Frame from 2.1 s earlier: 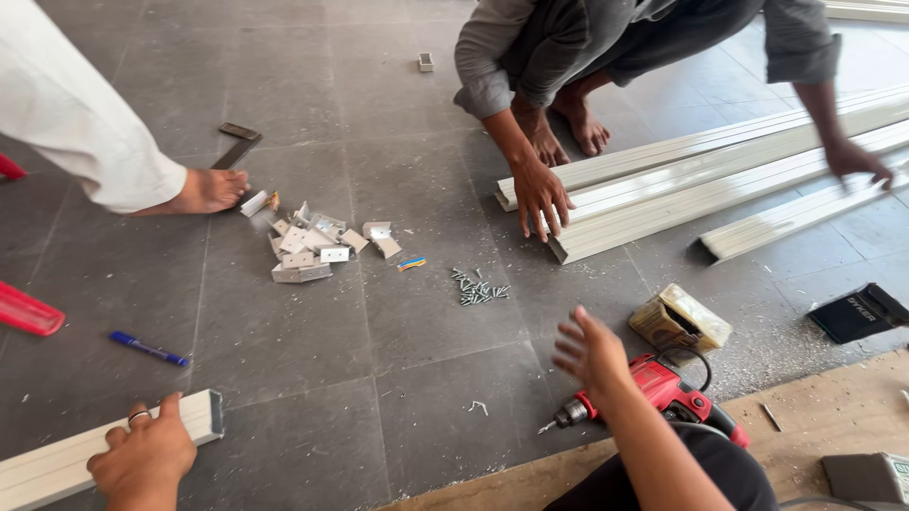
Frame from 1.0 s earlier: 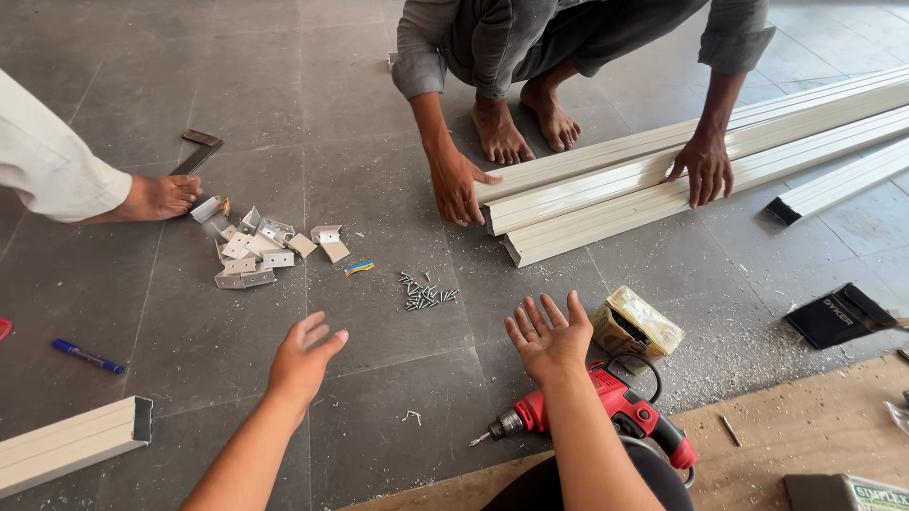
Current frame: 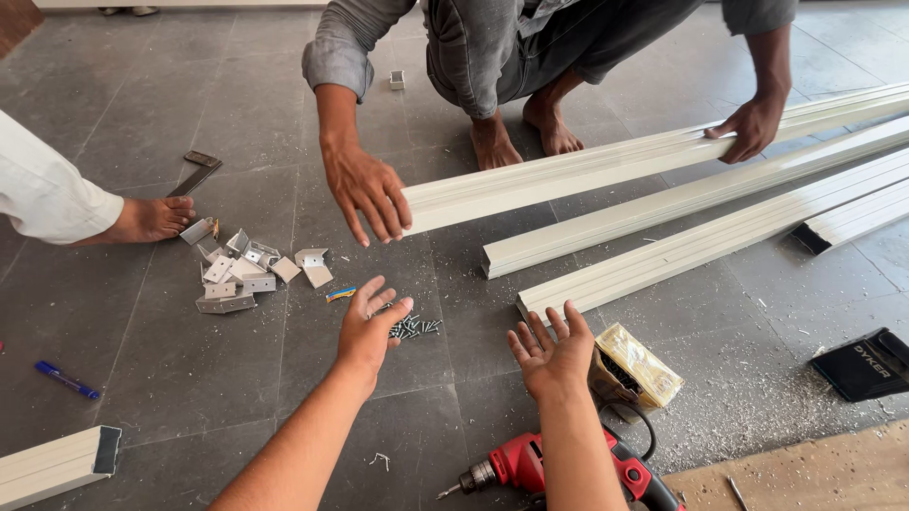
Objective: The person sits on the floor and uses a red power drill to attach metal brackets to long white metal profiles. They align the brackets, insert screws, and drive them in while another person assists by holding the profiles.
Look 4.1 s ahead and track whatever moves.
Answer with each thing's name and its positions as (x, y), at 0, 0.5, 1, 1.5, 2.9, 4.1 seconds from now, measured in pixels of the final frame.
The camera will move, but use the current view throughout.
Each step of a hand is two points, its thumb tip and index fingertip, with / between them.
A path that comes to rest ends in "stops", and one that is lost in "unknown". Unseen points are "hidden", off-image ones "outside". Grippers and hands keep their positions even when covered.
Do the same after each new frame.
long white metal profile: (653, 153) (653, 153) (617, 264) (585, 341) (462, 378) (462, 378)
small metal angle bracket: (318, 275) (318, 275) (318, 275) (318, 275) (317, 285) (259, 423)
left hand: (407, 303)/(382, 282) (373, 261)/(338, 255) (318, 285)/(317, 289) (296, 416)/(295, 436) (199, 416)/(196, 400) (238, 448)/(235, 411)
right hand: (569, 307)/(549, 311) (562, 299)/(539, 303) (554, 300)/(542, 308) (528, 346)/(538, 358) (310, 299)/(320, 282) (270, 428)/(284, 425)

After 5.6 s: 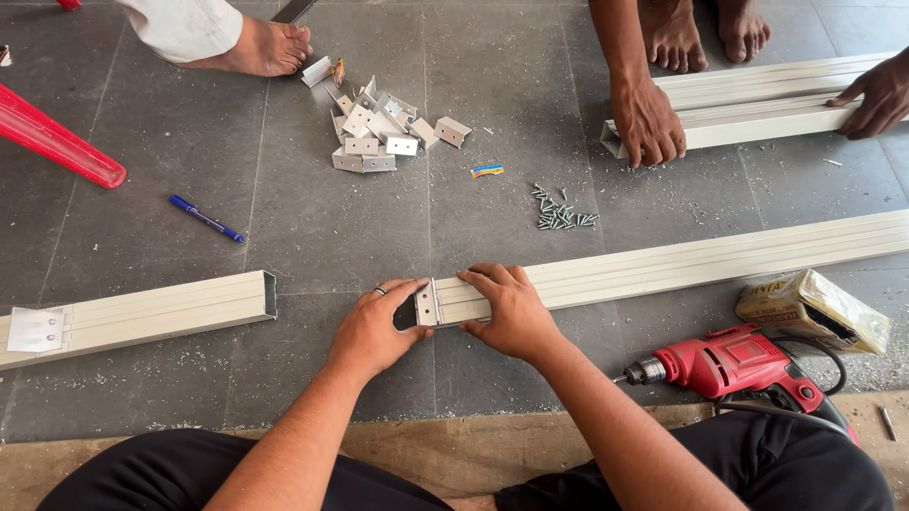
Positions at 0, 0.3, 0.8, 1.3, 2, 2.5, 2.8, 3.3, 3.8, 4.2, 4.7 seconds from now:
long white metal profile: (668, 265) (671, 266) (662, 269) (657, 270) (664, 268) (669, 265) (681, 260) (697, 257) (714, 255) (701, 255) (741, 251)
right hand: (465, 327)/(461, 272) (464, 329)/(459, 272) (463, 328)/(458, 271) (463, 329)/(459, 272) (464, 329)/(459, 272) (465, 329)/(459, 273) (519, 250)/(518, 228) (554, 224)/(550, 218) (558, 228)/(555, 220) (540, 220)/(543, 219) (583, 343)/(573, 338)

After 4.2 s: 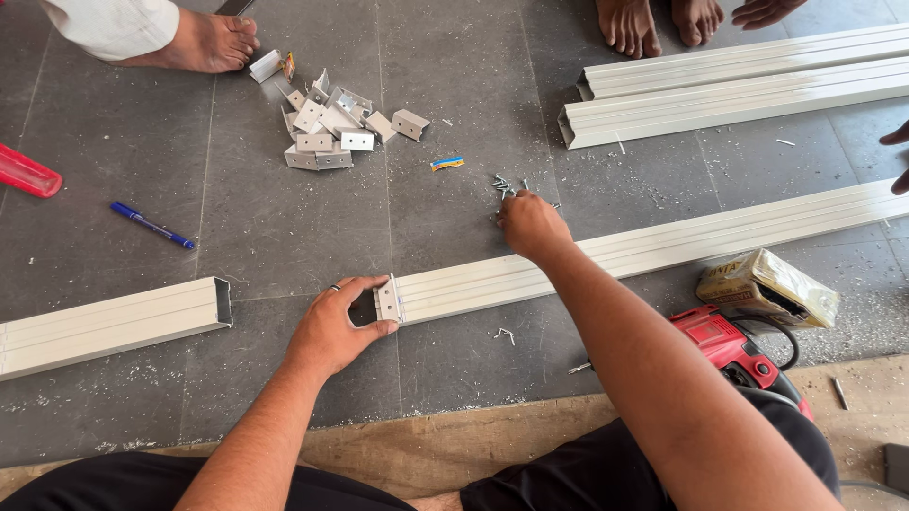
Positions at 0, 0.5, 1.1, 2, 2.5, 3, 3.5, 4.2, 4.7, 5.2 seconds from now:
long white metal profile: (653, 247) (689, 240) (714, 241) (732, 232) (717, 236) (725, 226) (670, 239) (541, 276) (497, 293) (495, 292)
red power drill: (710, 338) (710, 338) (710, 338) (692, 338) (676, 338) (649, 167) (473, 157) (517, 224) (301, 269) (298, 268)
small silver screw: hidden (547, 326) (559, 365) (559, 360) (544, 362) outside outside hidden hidden hidden
right hand: (502, 217)/(506, 215) (546, 338)/(537, 334) (570, 370)/(556, 375) (735, 314)/(769, 339) (701, 296)/(714, 309) (709, 174)/(631, 222) (555, 220)/(495, 174) (568, 231)/(582, 200) (399, 295)/(408, 239) (396, 292)/(408, 238)

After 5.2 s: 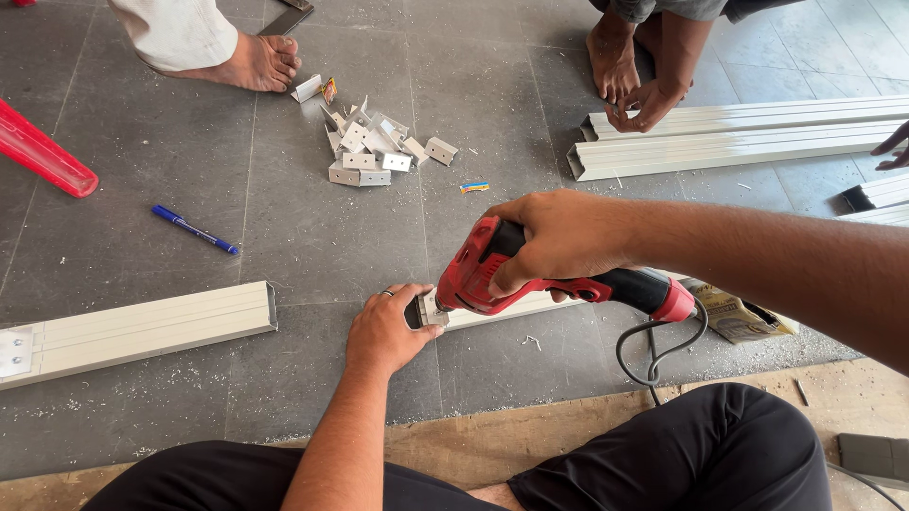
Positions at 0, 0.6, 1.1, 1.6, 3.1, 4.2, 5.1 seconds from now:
long white metal profile: (525, 305) (793, 238) (744, 247) (721, 247) (710, 249) (689, 251) (621, 277)
red power drill: (490, 267) (455, 280) (439, 290) (449, 296) (444, 305) (573, 239) (537, 356)
left hand: (442, 334)/(426, 288) (439, 334)/(420, 292) (435, 334)/(409, 292) (437, 334)/(409, 285) (438, 335)/(408, 287) (423, 330)/(408, 282) (429, 341)/(411, 290)
right hand: (493, 296)/(486, 251) (481, 323)/(464, 273) (477, 326)/(453, 277) (489, 331)/(461, 277) (489, 330)/(453, 287) (590, 251)/(570, 227) (559, 362)/(532, 366)

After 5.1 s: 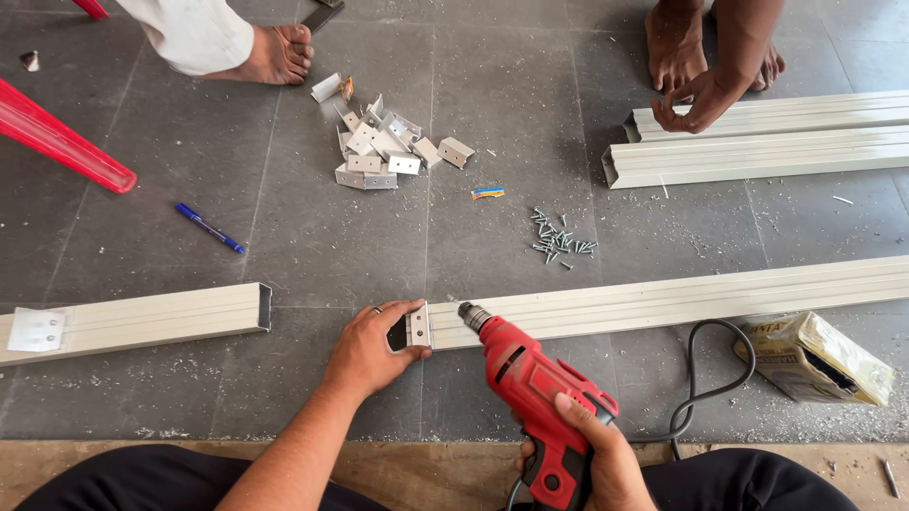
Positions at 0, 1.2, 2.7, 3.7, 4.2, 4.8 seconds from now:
long white metal profile: (675, 298) (710, 283) (710, 283) (599, 307) (576, 309) (823, 265)
red power drill: (540, 386) (679, 290) (504, 341) (455, 263) (421, 275) (413, 279)
small metal angle bracket: (418, 326) (421, 317) (421, 317) (434, 320) stops
small silver screw: hidden hidden (379, 259) (428, 301) hidden hidden
left hand: (431, 356)/(419, 301) (513, 264)/(508, 240) (361, 252)/(373, 260) (415, 315)/(434, 296) (422, 314)/(429, 287) (452, 343)/(440, 295)
right hand: (560, 397)/(537, 396) (715, 298)/(677, 283) (518, 377)/(516, 320) (451, 302)/(466, 247) (432, 316)/(436, 257) (447, 315)/(438, 260)

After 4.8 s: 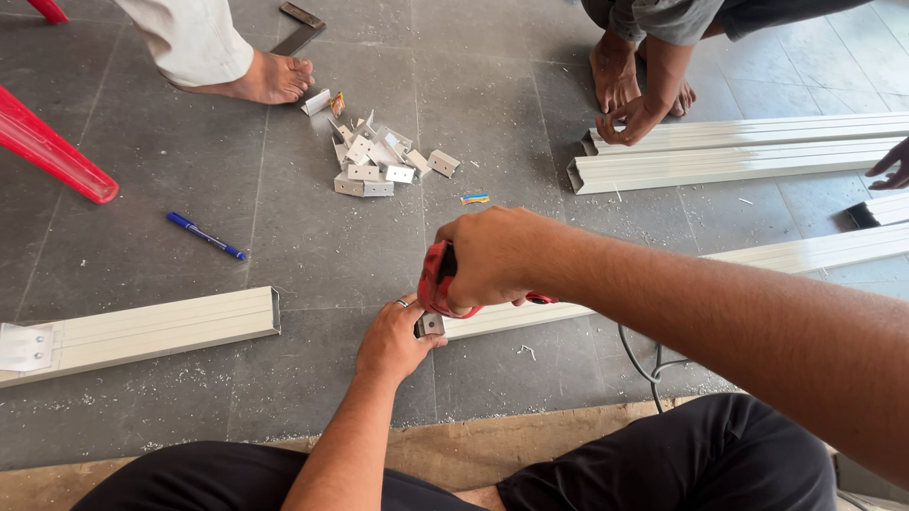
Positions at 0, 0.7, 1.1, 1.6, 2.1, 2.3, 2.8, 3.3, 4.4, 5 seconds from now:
long white metal profile: (739, 261) (729, 262) (756, 256) (748, 256) (759, 252) (763, 250) (721, 260) (754, 265) (754, 265) (723, 265)
red power drill: (440, 278) (436, 285) (456, 268) (692, 285) (733, 386) (724, 379) stops
small metal angle bracket: (432, 325) (429, 324) (429, 321) (421, 316) (412, 320) (416, 317) (421, 312) (417, 319) (417, 319) hidden
left hand: (447, 343)/(433, 300) (445, 341)/(432, 303) (443, 340)/(431, 293) (438, 343)/(420, 287) (432, 337)/(404, 294) (435, 334)/(410, 287) (435, 333)/(406, 296) (386, 329)/(378, 322) (343, 465)/(321, 418) (447, 320)/(455, 286)
right hand: (477, 307)/(454, 262) (469, 315)/(442, 275) (477, 300)/(458, 260) (733, 310)/(690, 265) (759, 388)/(735, 393) (756, 382)/(751, 384) (595, 256)/(568, 259) (602, 284)/(583, 285) (611, 300)/(583, 296) (595, 296)/(606, 284)

